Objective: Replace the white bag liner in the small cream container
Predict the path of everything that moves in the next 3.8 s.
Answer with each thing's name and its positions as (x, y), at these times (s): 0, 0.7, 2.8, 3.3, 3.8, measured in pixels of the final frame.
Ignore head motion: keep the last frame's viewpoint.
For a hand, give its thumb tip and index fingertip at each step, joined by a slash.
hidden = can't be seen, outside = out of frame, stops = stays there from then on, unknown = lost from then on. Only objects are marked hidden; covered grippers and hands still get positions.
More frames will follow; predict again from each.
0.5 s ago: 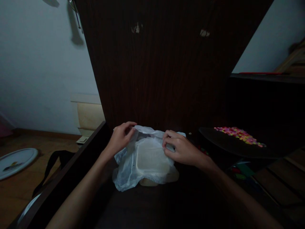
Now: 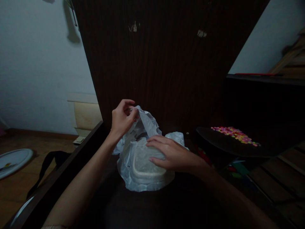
white plastic bag liner: (142, 153) (143, 147) (144, 180) (143, 182) hidden
left hand: (137, 110)/(135, 104) (136, 100)/(132, 97) (142, 132)/(140, 135) (149, 137)/(149, 136) (136, 128)/(136, 125)
right hand: (150, 158)/(146, 148) (152, 151)/(149, 151) (150, 169)/(151, 169) (134, 166)/(136, 162) unknown

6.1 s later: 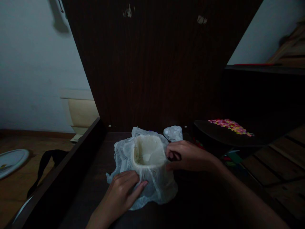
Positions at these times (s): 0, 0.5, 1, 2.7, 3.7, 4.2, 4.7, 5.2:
white plastic bag liner: (146, 170) (145, 169) (145, 171) (147, 172) (146, 176) stops
left hand: (144, 182)/(138, 192) (140, 178)/(136, 184) (132, 160)/(134, 160) (133, 179)/(132, 188) (135, 150)/(136, 141) (134, 153)/(133, 140) (136, 144)/(138, 141) (131, 139)/(132, 135)
right hand: (164, 168)/(170, 161) (169, 164)/(172, 166) (148, 133)/(146, 133) (143, 167)/(145, 162) (142, 134)/(139, 136) (144, 134)/(142, 136) (145, 132)/(147, 136) (157, 125)/(160, 130)

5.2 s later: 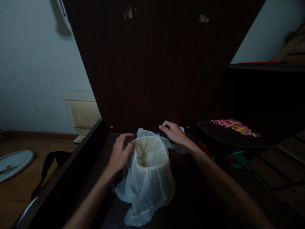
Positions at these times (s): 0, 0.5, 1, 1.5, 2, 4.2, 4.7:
left hand: (133, 140)/(134, 137) (151, 139)/(156, 138) (147, 139)/(146, 142) (155, 137)/(156, 141) (151, 133)/(149, 139) (157, 156)/(154, 157) (162, 160)/(159, 156)
right hand: (159, 126)/(163, 132) (163, 149)/(171, 157) (170, 160)/(178, 170) (164, 147)/(168, 153) (165, 148)/(169, 158) (170, 148)/(163, 142) (167, 175)/(159, 136)

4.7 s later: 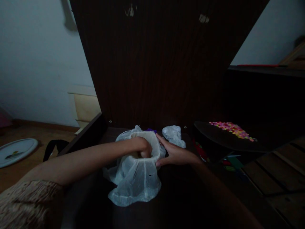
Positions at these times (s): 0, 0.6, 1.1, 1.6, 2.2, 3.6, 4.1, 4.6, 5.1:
small cream container: (144, 157) (144, 156) (143, 154) (143, 149) (144, 147) (142, 151) stops
left hand: (156, 156)/(153, 152) (150, 151)/(151, 152) (131, 134)/(137, 132) (129, 139)/(134, 135) (130, 142)/(134, 143) (140, 163)/(136, 166) (130, 164)/(142, 160) (133, 164)/(142, 158) (128, 157)/(137, 159)
right hand: (156, 168)/(154, 132) (155, 168)/(160, 137) (152, 177)/(147, 157) (139, 166)/(136, 159) (133, 167)/(131, 170) (147, 163)/(149, 163) (154, 161)/(148, 162) (152, 167)/(148, 149) (153, 166)/(156, 135)

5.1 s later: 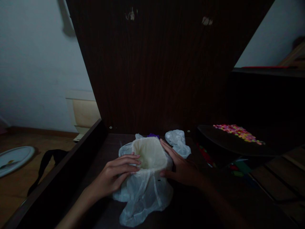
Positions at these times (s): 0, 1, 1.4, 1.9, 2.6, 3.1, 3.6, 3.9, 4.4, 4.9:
brown square rim ring: hidden hidden (184, 174) (185, 175) (172, 168) (148, 157) stops
left hand: (132, 171)/(142, 172) (142, 182)/(129, 140) (137, 181)/(130, 138) (140, 175)/(135, 140) (137, 182)/(134, 137) (137, 183)/(133, 138) (139, 177)/(137, 140) (140, 175)/(137, 139) (140, 176)/(137, 141) (141, 173)/(136, 141)
right hand: (160, 178)/(160, 142) (170, 177)/(165, 136) (188, 189)/(184, 153) (190, 195)/(185, 160) (180, 201)/(168, 147) (153, 182)/(145, 137) (160, 182)/(153, 135) (159, 178)/(152, 135) (161, 180)/(153, 137) (158, 177)/(154, 138)

